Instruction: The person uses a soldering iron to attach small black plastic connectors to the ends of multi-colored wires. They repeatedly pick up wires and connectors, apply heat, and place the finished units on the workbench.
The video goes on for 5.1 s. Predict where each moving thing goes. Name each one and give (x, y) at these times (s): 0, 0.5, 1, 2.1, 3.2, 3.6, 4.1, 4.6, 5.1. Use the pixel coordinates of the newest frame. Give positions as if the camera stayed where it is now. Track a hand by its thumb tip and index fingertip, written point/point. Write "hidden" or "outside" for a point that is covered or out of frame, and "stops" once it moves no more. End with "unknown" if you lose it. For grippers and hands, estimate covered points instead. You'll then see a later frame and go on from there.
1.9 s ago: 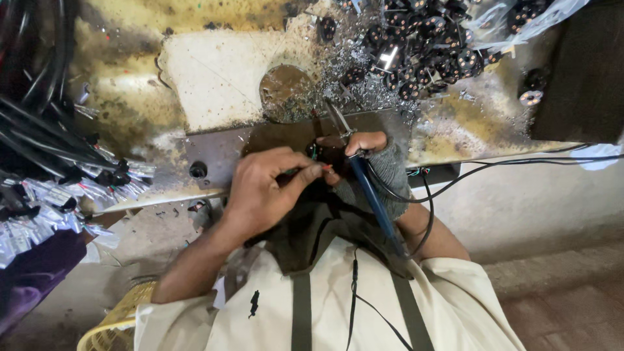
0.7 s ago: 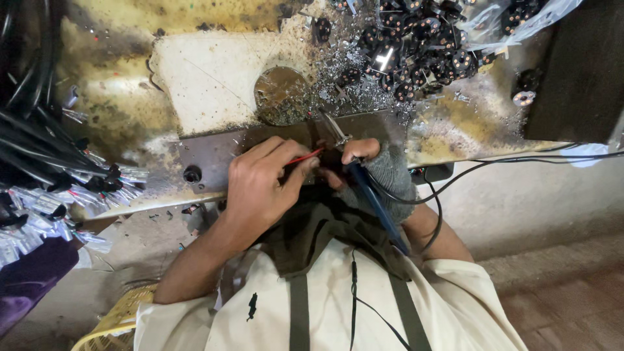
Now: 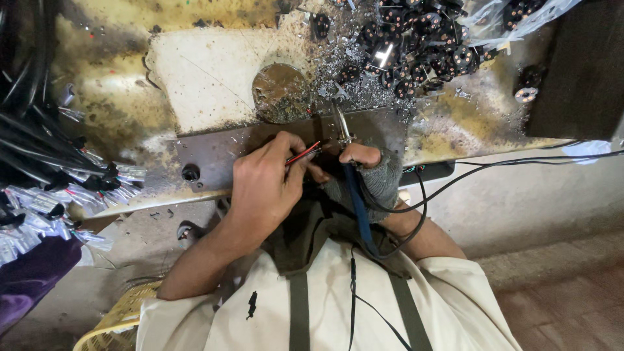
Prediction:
blue soldering iron: (353, 181) (357, 180) (388, 203) (390, 199) (385, 140) (381, 166) (365, 167) (355, 172) (334, 183)
left hand: (300, 158)/(297, 152) (308, 157)/(295, 152) (316, 150)/(302, 149) (315, 151)/(300, 149) (312, 150)/(294, 148) (310, 151)/(294, 151) (307, 155)/(295, 149) (308, 158)/(300, 146) (299, 159)/(297, 139)
right hand: (343, 152)/(318, 161) (331, 161)/(340, 139) (362, 182)/(376, 176) (366, 168)/(387, 165) (357, 133)/(385, 110) (362, 143)/(371, 133) (312, 148)/(346, 135) (317, 161)/(345, 142) (311, 176)/(318, 161)

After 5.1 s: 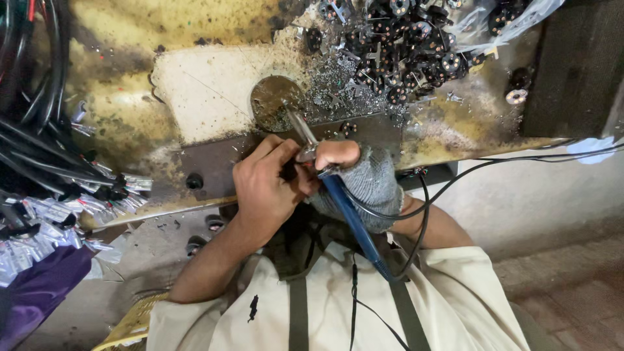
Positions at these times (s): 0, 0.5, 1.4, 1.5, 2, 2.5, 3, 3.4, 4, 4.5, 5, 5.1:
blue soldering iron: (335, 189) (348, 200) (376, 171) (374, 170) (367, 187) (350, 178) (358, 187) (386, 209) (364, 213) (375, 214) (382, 210) (377, 214)
black cable with colored wires: (290, 170) (286, 168) (293, 175) (292, 175) (262, 147) (289, 183) (289, 177) (293, 175) stops
round black connector: hidden (312, 156) (301, 149) (300, 148) (293, 143) (304, 158) (305, 163) (311, 162) stops
left hand: (300, 167)/(298, 148) (301, 177)/(293, 159) (309, 165)/(303, 161) (308, 167)/(303, 163) (276, 128)/(267, 140) (310, 173)/(309, 173) (304, 165)/(295, 170) (307, 165)/(295, 171) (309, 164)/(298, 160) stops
right hand: (313, 183)/(319, 168) (327, 181)/(306, 180) (320, 170)/(365, 137) (318, 169)/(363, 134) (327, 178)/(351, 152) (323, 177)/(341, 156) (335, 172)/(356, 155) (350, 184)/(363, 176) (340, 193)/(346, 195) (343, 190)/(354, 185) (342, 197)/(352, 192) (344, 187)/(353, 183)

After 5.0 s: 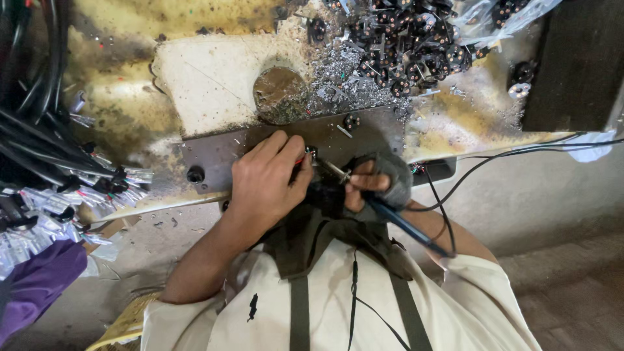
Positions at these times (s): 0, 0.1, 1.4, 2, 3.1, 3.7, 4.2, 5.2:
blue soldering iron: (381, 207) (376, 211) (395, 153) (377, 163) (370, 162) (362, 169) (381, 172) (380, 172)
black cable with colored wires: hidden hidden hidden hidden hidden hidden outside (299, 180)
round black connector: (351, 122) (351, 122) hidden (324, 152) (325, 151) (311, 145) (312, 155) (312, 155)
left hand: (307, 160)/(297, 157) (307, 158)/(297, 155) (307, 157)/(296, 155) (310, 155)/(299, 152) (309, 157)/(292, 152) (67, 94)/(52, 78) outside (311, 180)/(310, 174)
right hand: (341, 194)/(351, 188) (343, 184)/(353, 180) (348, 128)/(362, 122) (328, 146)/(368, 122) (323, 144)/(358, 126) (321, 161)/(351, 136) (347, 166)/(361, 147) (330, 162)/(359, 142)

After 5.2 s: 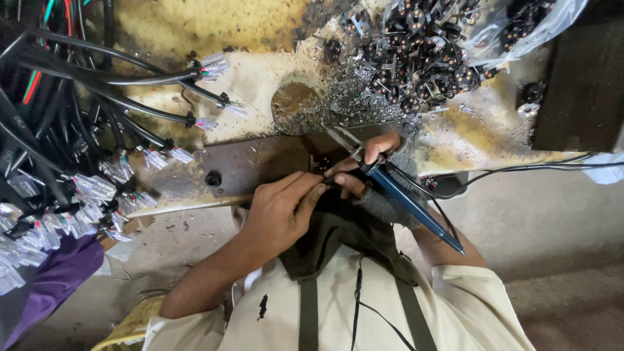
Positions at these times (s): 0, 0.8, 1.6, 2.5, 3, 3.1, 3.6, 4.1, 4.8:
blue soldering iron: (390, 185) (393, 185) (390, 192) (367, 201) (379, 224) (394, 219) (402, 213) (391, 220) (396, 222)
black cable with colored wires: (310, 190) (307, 182) (303, 182) (297, 182) (304, 179) (308, 177) (306, 177) stops
left hand: (322, 190)/(320, 184) (322, 171)/(318, 164) (319, 177)/(312, 170) (316, 177)/(306, 176) (324, 171)/(316, 168) (325, 172)/(318, 168) (326, 171)/(314, 171) stops
right hand: (340, 174)/(370, 155) (343, 174)/(354, 167) (344, 174)/(370, 157) (328, 187)/(347, 179) (360, 201)/(363, 200) (366, 190)/(372, 189) (376, 183)/(386, 173) (370, 197)/(375, 197) (372, 204)/(380, 196)

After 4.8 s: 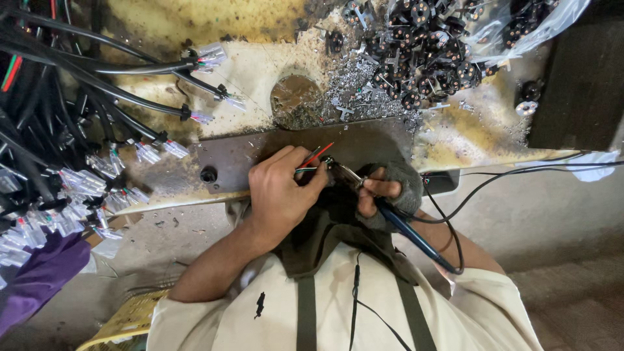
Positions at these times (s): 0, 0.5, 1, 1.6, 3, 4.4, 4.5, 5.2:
blue soldering iron: (391, 215) (384, 202) (370, 175) (370, 185) (371, 185) (380, 212) (374, 216) (381, 217)
black cable with colored wires: (300, 168) (301, 165) (301, 164) (299, 165) (287, 170) (303, 170) stops
round black connector: (328, 162) (328, 162) hidden hidden (317, 172) (321, 159) stops
left hand: (321, 165)/(308, 166) (323, 163)/(310, 163) (323, 165)/(306, 162) (322, 166)/(309, 153) (305, 161)/(297, 166) (322, 163)/(310, 167) stops
right hand: (368, 198)/(376, 190) (366, 184)/(384, 180) (338, 148)/(344, 145) (333, 165)/(325, 166) (324, 174)/(320, 168) (357, 189)/(365, 183) (356, 190)/(364, 190) (364, 194)/(371, 193)

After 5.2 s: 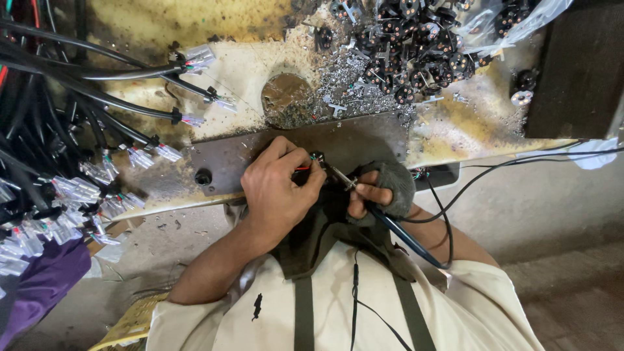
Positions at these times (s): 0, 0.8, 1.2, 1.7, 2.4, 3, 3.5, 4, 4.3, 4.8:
blue soldering iron: (380, 214) (374, 218) (407, 173) (384, 177) (350, 188) hidden hidden hidden (465, 175) (392, 152)
round black connector: hidden hidden hidden (359, 144) (366, 128) (358, 128) (358, 128) (358, 128) (358, 128) (360, 122)
right hand: (362, 193)/(370, 192) (351, 191)/(354, 191) (361, 147)/(364, 136) (364, 154)/(376, 145) (353, 168)/(345, 154) unknown

